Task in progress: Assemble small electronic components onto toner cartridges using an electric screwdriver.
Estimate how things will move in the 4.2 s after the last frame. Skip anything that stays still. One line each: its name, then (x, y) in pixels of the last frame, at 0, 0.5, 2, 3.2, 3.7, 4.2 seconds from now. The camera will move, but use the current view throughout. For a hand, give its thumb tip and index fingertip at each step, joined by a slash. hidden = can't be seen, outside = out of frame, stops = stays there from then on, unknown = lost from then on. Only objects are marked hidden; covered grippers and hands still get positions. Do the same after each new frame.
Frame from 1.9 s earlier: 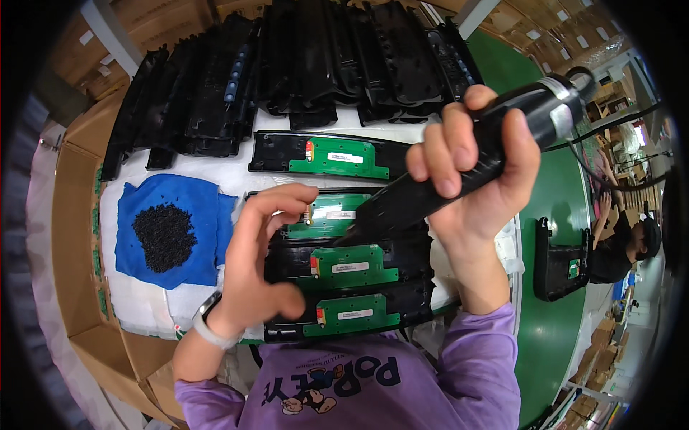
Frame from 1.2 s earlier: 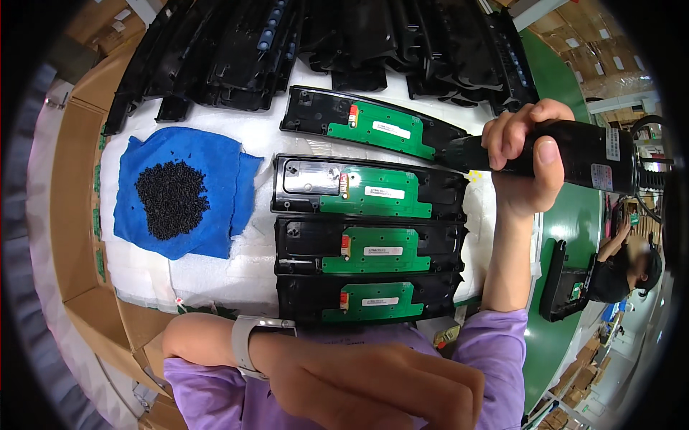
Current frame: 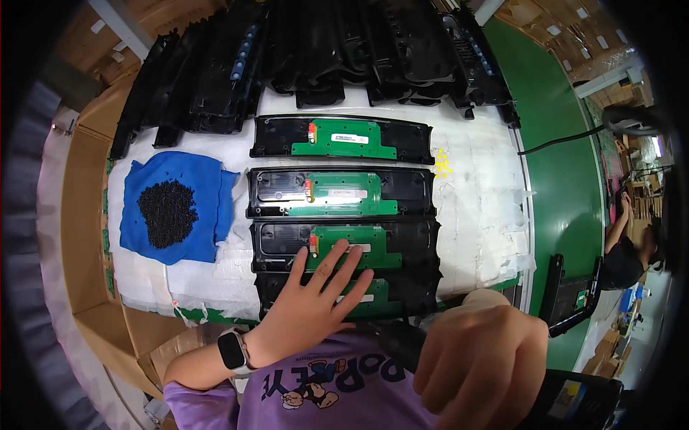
black electric screwdriver: (501, 382) (483, 387) (508, 141) (400, 73) (404, 67) (429, 80)
left hand: (350, 331)/(370, 283) (354, 316)/(368, 262) (295, 189)/(311, 187) (273, 188)/(284, 178) (269, 177)/(276, 169) (280, 189)/(287, 177)
right hand: outside outside (620, 153)/(553, 44) (343, 85)/(344, 61) (331, 99)/(347, 79) (384, 94)/(361, 63)

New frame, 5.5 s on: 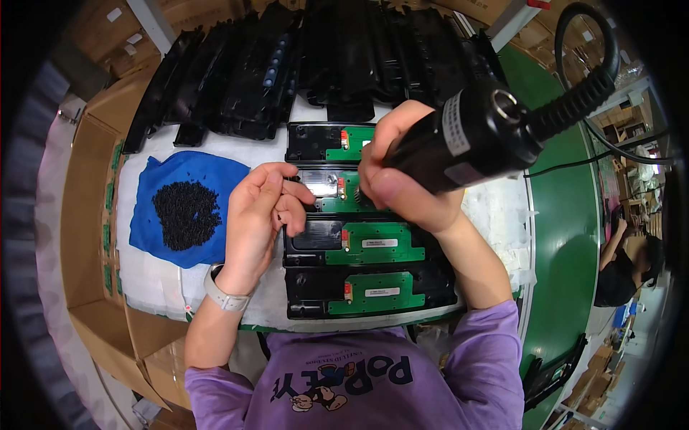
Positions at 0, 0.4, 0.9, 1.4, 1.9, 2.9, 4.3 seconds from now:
black electric screwdriver: (452, 143) (434, 158) (488, 158) (488, 165) (481, 175) (504, 192) (480, 164)
left hand: (278, 171)/(295, 173) (293, 181)/(298, 182) (325, 206)/(328, 209) (325, 201)/(334, 218) (259, 171)/(282, 164) (294, 175)/(299, 171) (346, 237)/(338, 236)
right hand: (371, 176)/(382, 140) (352, 193)/(366, 166) (557, 153)/(504, 98) (540, 144)/(497, 99) (393, 224)/(395, 169) (458, 254)/(429, 172) (526, 140)/(487, 103)

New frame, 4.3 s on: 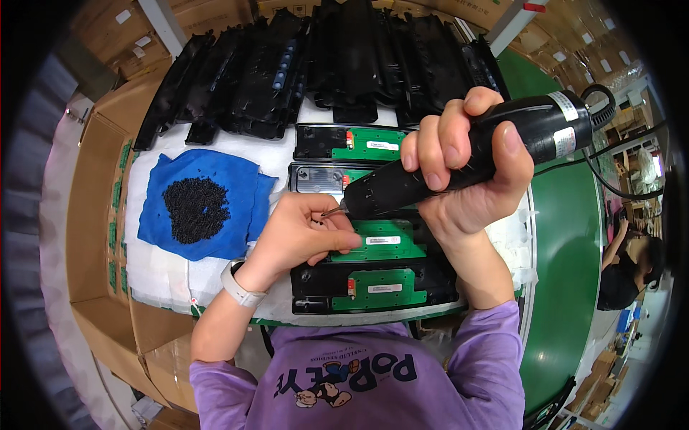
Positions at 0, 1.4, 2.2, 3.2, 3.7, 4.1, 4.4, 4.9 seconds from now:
black electric screwdriver: (474, 153) (462, 142) (499, 161) (504, 196) (501, 162) (496, 163) (504, 169) (491, 161)
left hand: (350, 231)/(343, 230) (308, 176)/(315, 177) (300, 175)/(316, 172) (299, 169)/(307, 175) (336, 205)/(337, 211) (340, 201)/(342, 212) (238, 161)/(248, 159) (283, 170)/(292, 162)
right hand: (515, 129)/(478, 97) (464, 145)/(431, 104) (522, 158)/(485, 122) (438, 218)/(445, 180) (556, 164)/(506, 110) (529, 155)/(495, 109) (467, 174)/(467, 145) (434, 169)/(443, 149)

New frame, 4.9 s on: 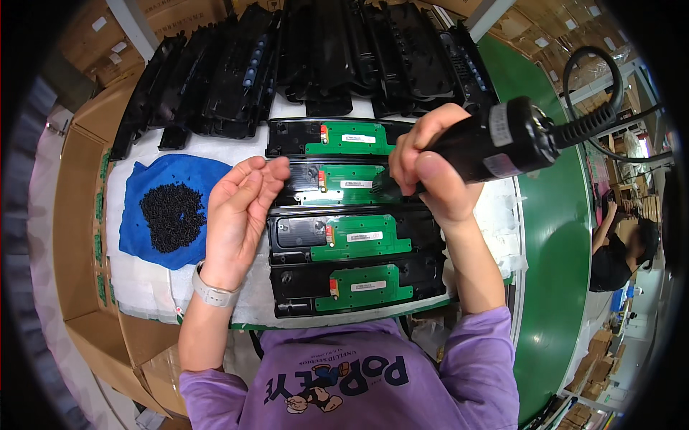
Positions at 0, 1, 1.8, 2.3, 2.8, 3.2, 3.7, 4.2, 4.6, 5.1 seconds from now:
black electric screwdriver: (474, 149) (495, 183) (486, 125) (465, 102) (505, 153) (501, 188) (496, 189) (521, 177) (503, 177) (532, 205)
left hand: (257, 170)/(265, 162) (340, 225)/(340, 227) (283, 182)/(298, 175) (281, 179)/(297, 188) (302, 192)/(307, 202) (330, 219)/(328, 221) (333, 222)/(337, 228) (276, 181)/(287, 171) (266, 174)/(280, 178) (310, 198)/(310, 213)
right hand: (412, 161)/(421, 139) (545, 172)/(514, 138) (452, 119)/(447, 104) (414, 110)/(421, 102) (504, 144)/(482, 113) (560, 181)/(516, 135) (549, 187)/(501, 140) (481, 176)/(484, 151) (442, 177)/(457, 160) (498, 213)/(491, 169)

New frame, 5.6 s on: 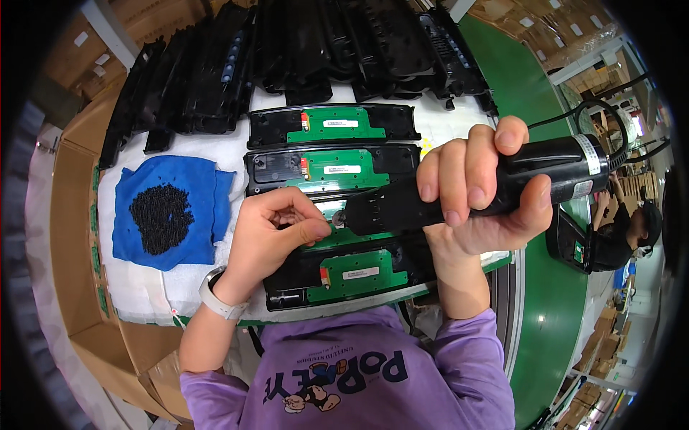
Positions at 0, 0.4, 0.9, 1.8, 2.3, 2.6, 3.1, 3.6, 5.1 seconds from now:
black electric screwdriver: (479, 187) (468, 181) (460, 150) (481, 162) (504, 190) (497, 190) (498, 148) (471, 135) (487, 186)
left hand: (325, 224)/(320, 222) (327, 226)/(326, 224) (159, 210)/(145, 204) (225, 174)/(238, 179) (326, 218)/(333, 210) (328, 224)/(334, 215) (308, 206)/(311, 195) (307, 207)/(312, 195) (325, 228)/(331, 215)
right hand: (555, 187)/(509, 129) (544, 164)/(504, 117) (410, 166)/(409, 134) (445, 189)/(431, 142) (574, 197)/(549, 138) (550, 192)/(520, 132) (455, 159)/(447, 132) (401, 165)/(412, 143) (537, 184)/(505, 138)

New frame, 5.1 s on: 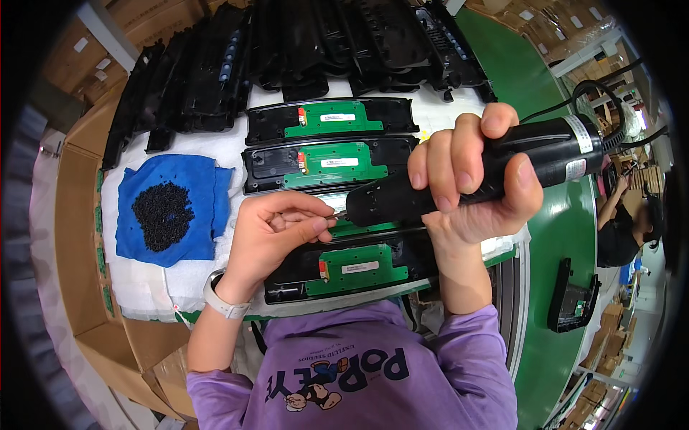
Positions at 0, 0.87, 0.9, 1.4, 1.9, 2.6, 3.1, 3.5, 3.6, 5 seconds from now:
black electric screwdriver: (479, 172) (481, 168) (484, 167) (473, 172) (474, 177) (473, 181) (487, 175) (491, 235) (486, 251) (480, 206)
left hand: (321, 221)/(328, 208) (322, 218)/(323, 199) (321, 218)/(322, 200) (316, 210)/(320, 200) (310, 205)/(318, 194) (323, 228)/(330, 213) (301, 193)/(310, 179) (280, 186)/(291, 178) (277, 180)/(291, 179) (329, 237)/(327, 230)
right hand: (533, 168)/(496, 121) (524, 142)/(494, 108) (523, 147)/(487, 111) (384, 214)/(401, 172) (403, 225)/(397, 166) (526, 169)/(493, 130) (509, 184)/(466, 145) (413, 276)/(419, 217) (402, 287)/(414, 238) (550, 198)/(515, 149)

